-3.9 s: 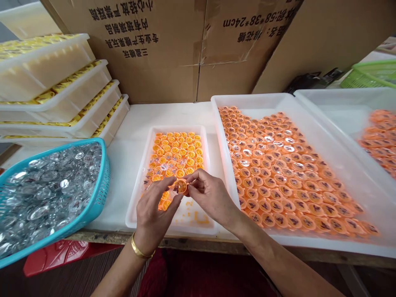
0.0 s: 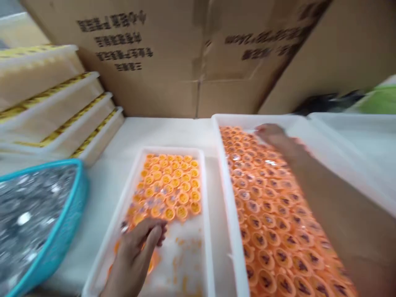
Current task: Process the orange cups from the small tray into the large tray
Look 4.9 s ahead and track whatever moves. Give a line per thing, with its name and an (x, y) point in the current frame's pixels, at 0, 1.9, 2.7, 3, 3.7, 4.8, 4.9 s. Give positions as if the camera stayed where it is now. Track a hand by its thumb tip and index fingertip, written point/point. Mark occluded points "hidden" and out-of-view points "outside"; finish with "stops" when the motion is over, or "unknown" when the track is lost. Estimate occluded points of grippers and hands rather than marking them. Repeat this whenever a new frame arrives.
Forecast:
orange plastic cup: hidden (165, 263) (175, 256) (177, 251) (173, 255) (174, 261) (172, 260)
clear printed lid: hidden hidden (161, 266) (157, 262) (158, 260) (159, 277) (155, 277)
left hand: (154, 224)/(159, 225) (156, 271)/(152, 245) (156, 265)/(160, 247) (156, 266)/(158, 238) (155, 264)/(158, 271) (159, 266)/(169, 268) (156, 264)/(167, 264)
right hand: (253, 130)/(255, 131) (159, 288)/(162, 259) (171, 269)/(171, 245) (172, 263)/(175, 238) (168, 263)/(173, 242) (171, 256)/(173, 251) (168, 262)/(171, 245)

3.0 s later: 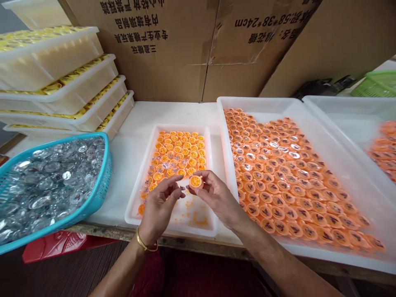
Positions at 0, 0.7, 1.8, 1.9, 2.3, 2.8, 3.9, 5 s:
orange plastic cup: (196, 181) (193, 183) (194, 188) (192, 187) (192, 187) (191, 187) (194, 187) (207, 173)
clear printed lid: (182, 188) (181, 190) (184, 196) (181, 196) (176, 195) (184, 189) (193, 186) (209, 175)
left hand: (182, 189)/(181, 176) (180, 193)/(182, 195) (184, 189)/(190, 193) (182, 188)/(188, 191) (176, 191)/(184, 188) (185, 190)/(193, 187) (192, 184)/(190, 184) (195, 170)/(195, 172)
right hand: (193, 186)/(193, 176) (191, 185)/(192, 178) (192, 182)/(192, 185) (191, 185)/(190, 182) (189, 195)/(189, 183) (189, 194)/(188, 182) (189, 191)/(188, 184) (209, 168)/(206, 159)

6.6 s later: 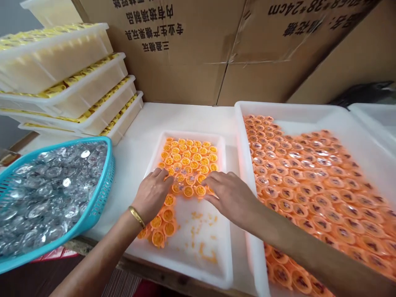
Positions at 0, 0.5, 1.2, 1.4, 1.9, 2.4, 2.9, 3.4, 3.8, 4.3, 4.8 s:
orange plastic cup: (200, 191) (200, 197) (194, 216) (193, 217) (194, 215) (196, 217) (189, 214) (194, 214) (196, 215) (195, 220) (197, 216)
clear printed lid: hidden (168, 186) (178, 216) (177, 220) (177, 221) (173, 224) (171, 220) (178, 228) (195, 230) (197, 221) (199, 218)
left hand: (170, 183)/(174, 182) (169, 187)/(169, 190) (178, 217)/(177, 217) (177, 220)/(175, 221) (176, 224)/(177, 225) (173, 221)/(179, 218) (168, 224)/(170, 222) (176, 233)/(174, 219) (198, 233)/(197, 234) (197, 213)/(200, 217) (199, 210)/(201, 211)
right hand: (204, 197)/(203, 191) (200, 204)/(201, 194) (203, 218)/(193, 209) (203, 216)/(190, 212) (199, 211)/(191, 210) (199, 210)/(201, 216) (197, 211)/(193, 215) (202, 213)/(199, 215) (207, 213)/(202, 216) (205, 217)/(202, 220) (205, 215)/(203, 216)

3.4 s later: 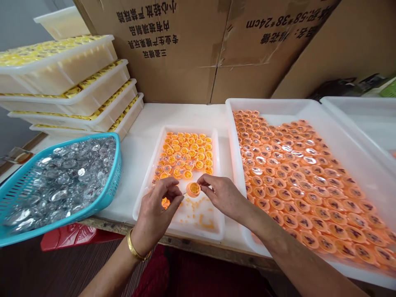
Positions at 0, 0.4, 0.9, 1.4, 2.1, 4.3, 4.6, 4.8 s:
orange plastic cup: (194, 189) (196, 189) (195, 192) (196, 188) (200, 177) hidden hidden hidden
clear printed lid: (182, 191) (195, 193) (196, 190) (198, 187) (202, 176) hidden hidden hidden
left hand: (180, 196)/(178, 184) (197, 195)/(196, 196) (196, 183)/(198, 187) (198, 181)/(199, 183) (204, 177)/(198, 171) unknown
right hand: (201, 185)/(198, 188) (204, 186)/(201, 188) (203, 188)/(200, 190) (203, 185)/(201, 186) (204, 181)/(204, 174) unknown

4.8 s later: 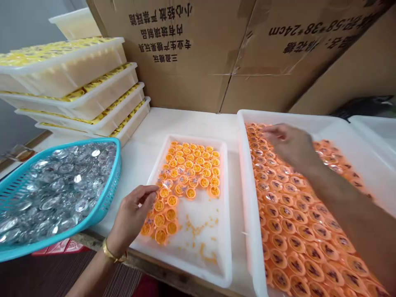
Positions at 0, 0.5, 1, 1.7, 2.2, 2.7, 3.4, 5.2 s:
orange plastic cup: (191, 193) (189, 193) (194, 207) (192, 213) (190, 219) (200, 204) (199, 223) (308, 125)
clear printed lid: hidden hidden (173, 196) (166, 216) (188, 220) (186, 238) (199, 223) (310, 124)
left hand: (157, 194)/(160, 190) (182, 192)/(184, 193) (173, 194)/(171, 198) (166, 206)/(168, 205) (189, 221)/(193, 220) (182, 234)/(188, 230) (199, 218)/(213, 211) unknown
right hand: (265, 137)/(261, 135) (189, 199)/(194, 188) (193, 212)/(196, 202) (200, 212)/(197, 211) (198, 215)/(194, 216) (206, 203)/(206, 203) (204, 217)/(196, 211) (307, 118)/(306, 119)

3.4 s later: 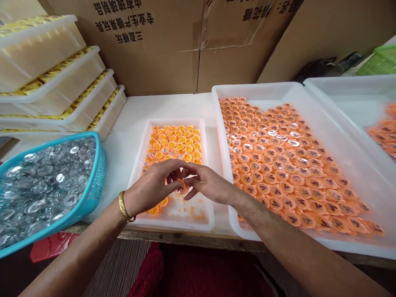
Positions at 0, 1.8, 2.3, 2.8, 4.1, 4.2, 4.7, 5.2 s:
orange plastic cup: (183, 187) (270, 92) (255, 100) hidden hidden hidden hidden hidden
orange plastic cup: (198, 164) (198, 164) (198, 164) (198, 164) (196, 176) (196, 176) (193, 181) (186, 191)
clear printed lid: (181, 186) (271, 90) hidden hidden hidden hidden hidden hidden
clear printed lid: hidden hidden hidden hidden hidden hidden (158, 179) (161, 196)
right hand: (186, 181)/(178, 177) (268, 85)/(268, 86) (254, 94)/(256, 94) (255, 87)/(256, 88) (194, 178)/(196, 172) (196, 177)/(196, 171) (191, 182)/(193, 181) (195, 181)/(190, 183)

